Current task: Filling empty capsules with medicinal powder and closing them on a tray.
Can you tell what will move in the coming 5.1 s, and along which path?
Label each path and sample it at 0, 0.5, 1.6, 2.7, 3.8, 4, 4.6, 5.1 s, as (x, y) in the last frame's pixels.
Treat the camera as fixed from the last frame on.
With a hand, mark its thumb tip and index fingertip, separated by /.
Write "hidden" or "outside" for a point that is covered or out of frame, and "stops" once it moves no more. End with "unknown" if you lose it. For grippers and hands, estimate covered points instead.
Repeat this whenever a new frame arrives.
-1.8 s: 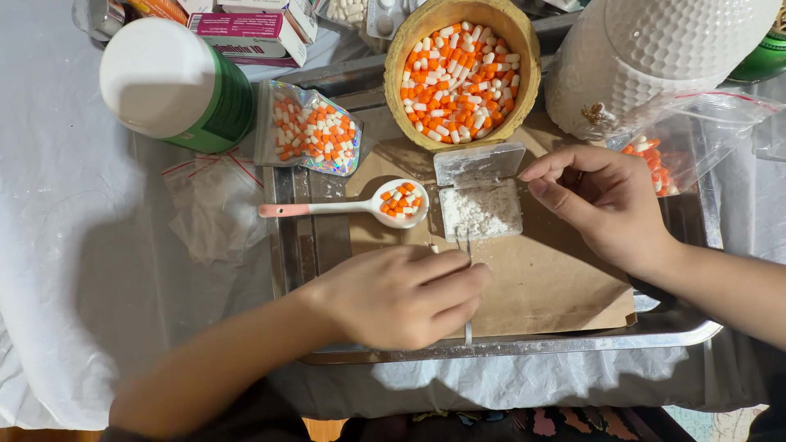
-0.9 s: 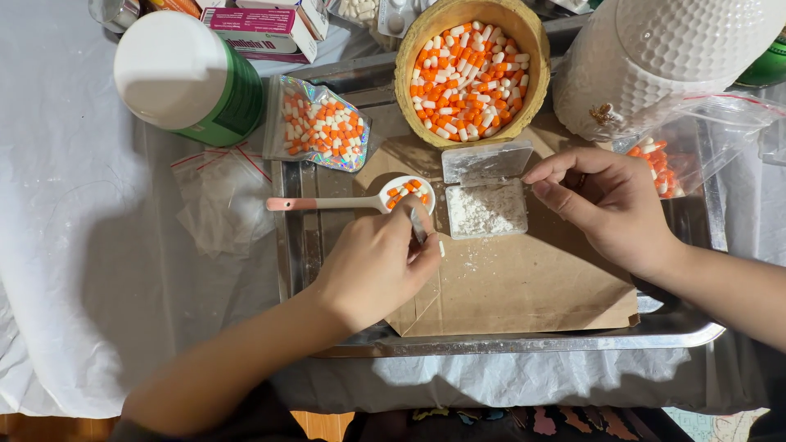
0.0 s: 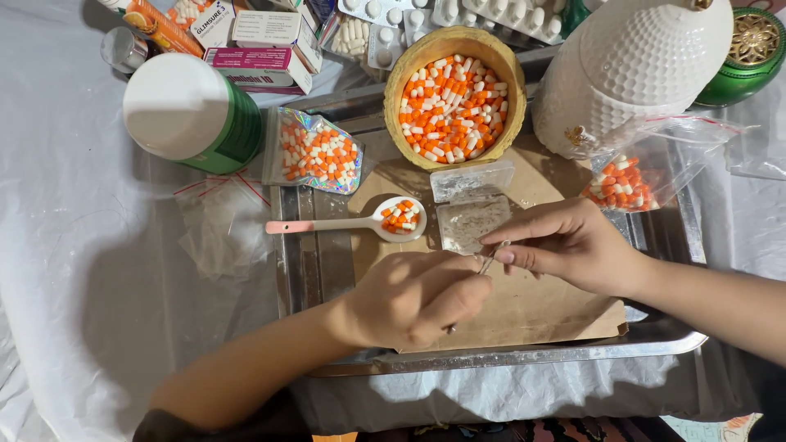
metal tweezers: (476, 280) (428, 224) (437, 217) (451, 227) (432, 220) (430, 219) (440, 223) (419, 221)
white capsule body: (502, 247) (519, 198) (508, 186) (495, 216) (494, 206) (491, 210) (489, 219) (491, 211)
left hand: (472, 290)/(475, 280) (442, 232)/(443, 212) (450, 221)/(456, 209) (455, 236)/(462, 219) (437, 224)/(442, 213) (433, 223)/(437, 211) (452, 229)/(458, 214) (427, 226)/(433, 214)
right hand: (508, 259)/(488, 243) (529, 208)/(513, 197) (528, 191)/(517, 190) (516, 223)/(503, 219) (516, 213)/(504, 208) (517, 217)/(503, 210) (514, 226)/(504, 219) (516, 218)/(506, 213)

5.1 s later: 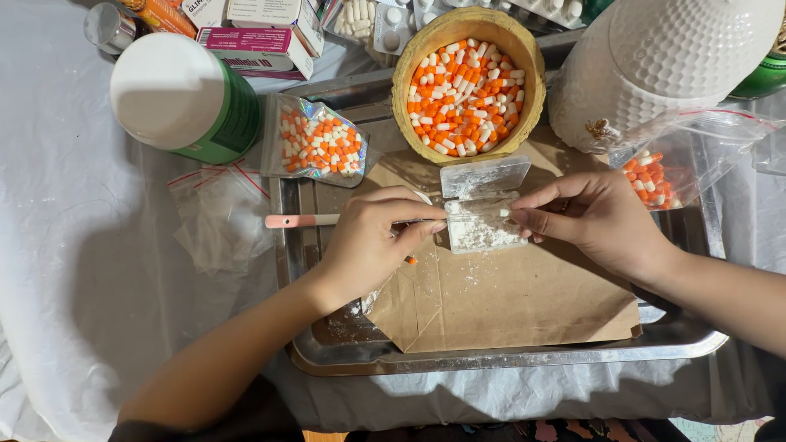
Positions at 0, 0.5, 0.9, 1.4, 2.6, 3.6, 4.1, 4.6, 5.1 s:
metal tweezers: (427, 221) (434, 219) (445, 219) (445, 219) (446, 220) (429, 222) (433, 225) (441, 223) (459, 230)
left hand: (436, 227)/(442, 214) (442, 224)/(448, 213) (443, 224)/(447, 211) (446, 227)/(452, 212) (441, 226)/(448, 214) (433, 230)/(440, 214) (438, 230)/(445, 221) (436, 226)/(444, 214) (459, 237)/(474, 221)

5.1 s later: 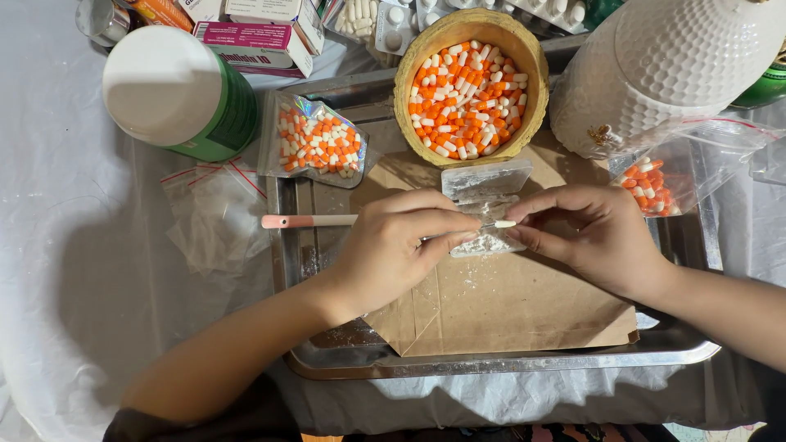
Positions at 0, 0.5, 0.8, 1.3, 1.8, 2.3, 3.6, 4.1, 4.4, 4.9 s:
metal tweezers: (459, 233) (477, 239) (453, 226) (433, 221) (438, 218) (446, 224) (470, 284) stops
orange capsule cap: (411, 263) (411, 263) (411, 263) (411, 263) (411, 263) hidden hidden hidden (493, 234) (495, 238)
left hand: (459, 240)/(475, 225) (458, 255)/(478, 244) (444, 249)/(459, 236) (444, 226)/(448, 214) (443, 225)/(449, 212) (454, 229)/(461, 215) (409, 296)/(418, 276) (450, 278)/(467, 256) (485, 242)/(493, 224) (487, 243)/(496, 229)
right hand: (524, 234)/(516, 216) (516, 231)/(513, 229) (514, 233)/(513, 230) (514, 227)/(511, 224) (513, 230)/(508, 219) (510, 237)/(503, 224) (515, 234)/(513, 231) (515, 241)/(505, 234) (515, 247)/(504, 237) (519, 247)/(511, 234)

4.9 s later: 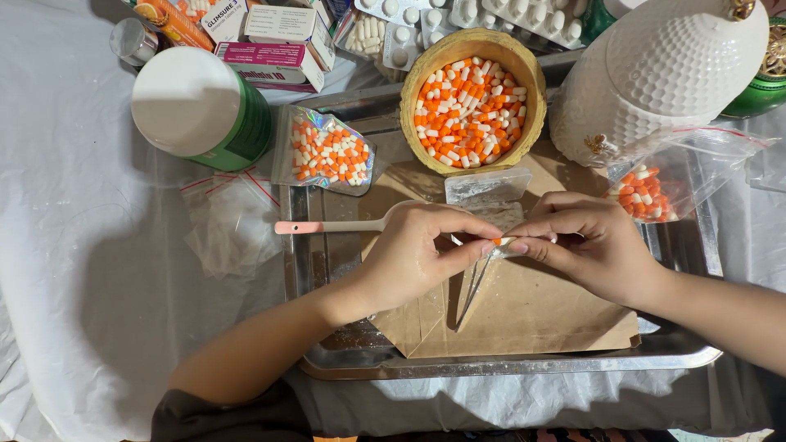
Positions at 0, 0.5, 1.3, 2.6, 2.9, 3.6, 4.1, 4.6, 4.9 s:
left hand: (489, 247)/(497, 233) (491, 253)/(500, 242) (391, 224)/(391, 217) (481, 99)/(491, 85) (468, 101)/(478, 89) (500, 259)/(506, 239) (500, 275)/(510, 254) (496, 258)/(510, 238) (502, 261)/(508, 248)

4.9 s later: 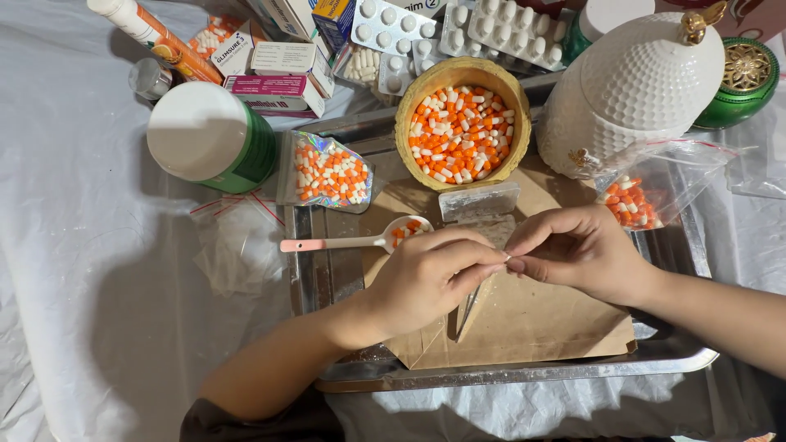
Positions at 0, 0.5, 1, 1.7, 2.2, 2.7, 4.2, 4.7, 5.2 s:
metal tweezers: (470, 300) (470, 300) (470, 300) (474, 324) (430, 246) (440, 238) (476, 246) (436, 239) (438, 238)
white capsule body: (507, 258) (518, 240) (516, 241) (518, 231) (518, 224) (518, 225) (505, 236) (516, 224) (514, 225)
left hand: (494, 271)/(499, 258) (406, 286)/(409, 280) (426, 284)/(426, 280) (471, 354)/(475, 341) (455, 256)/(452, 241) (461, 242)/(455, 238) (464, 266)/(473, 254) (452, 245)/(448, 241) (456, 245)/(450, 243)
right hand: (522, 269)/(517, 261) (535, 248)/(532, 241) (533, 249)/(530, 242) (535, 239)/(532, 232) (535, 231)/(535, 226) (534, 234)/(535, 227) (527, 245)/(521, 240) (537, 229)/(529, 223) (535, 230)/(525, 224)

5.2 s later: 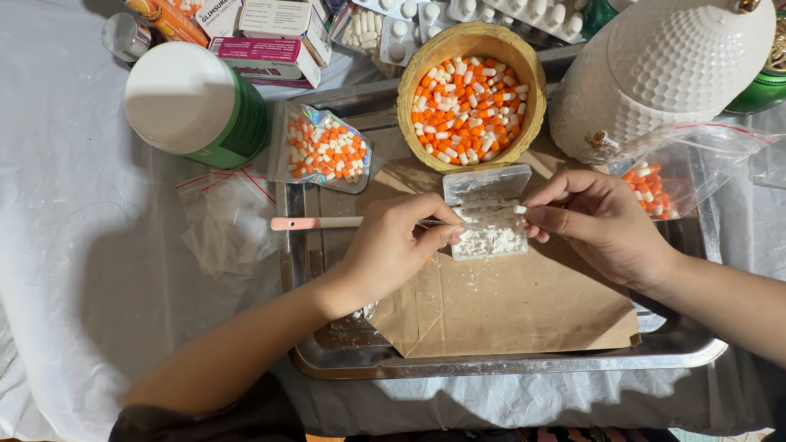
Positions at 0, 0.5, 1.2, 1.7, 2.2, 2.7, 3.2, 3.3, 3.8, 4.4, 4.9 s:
metal tweezers: (442, 222) (436, 219) (473, 230) (484, 242) (484, 253) (460, 235) (436, 221) (437, 220) (434, 222) (437, 222) (469, 229)
white capsule body: (521, 210) (512, 216) (502, 224) (506, 226) (503, 235) (503, 232) (510, 210) (510, 209) (508, 212) (502, 225) (501, 228)
left hand: (460, 230)/(454, 227) (447, 226)/(443, 221) (462, 250)/(465, 238) (460, 283)/(454, 275) (454, 296)/(454, 282) (440, 270)/(440, 259) (447, 227)/(440, 220) (451, 227)/(443, 222) (450, 229)/(445, 224) (448, 227)/(440, 221) (461, 241)/(458, 232)
right hand: (543, 216)/(533, 210) (533, 225)/(526, 217) (526, 232)/(511, 219) (523, 228)/(512, 247) (518, 246)/(510, 249) (517, 244)/(507, 239) (524, 222)/(518, 217) (524, 222)/(517, 218) (521, 225)/(513, 212) (513, 240)/(506, 220) (516, 243)/(510, 222)

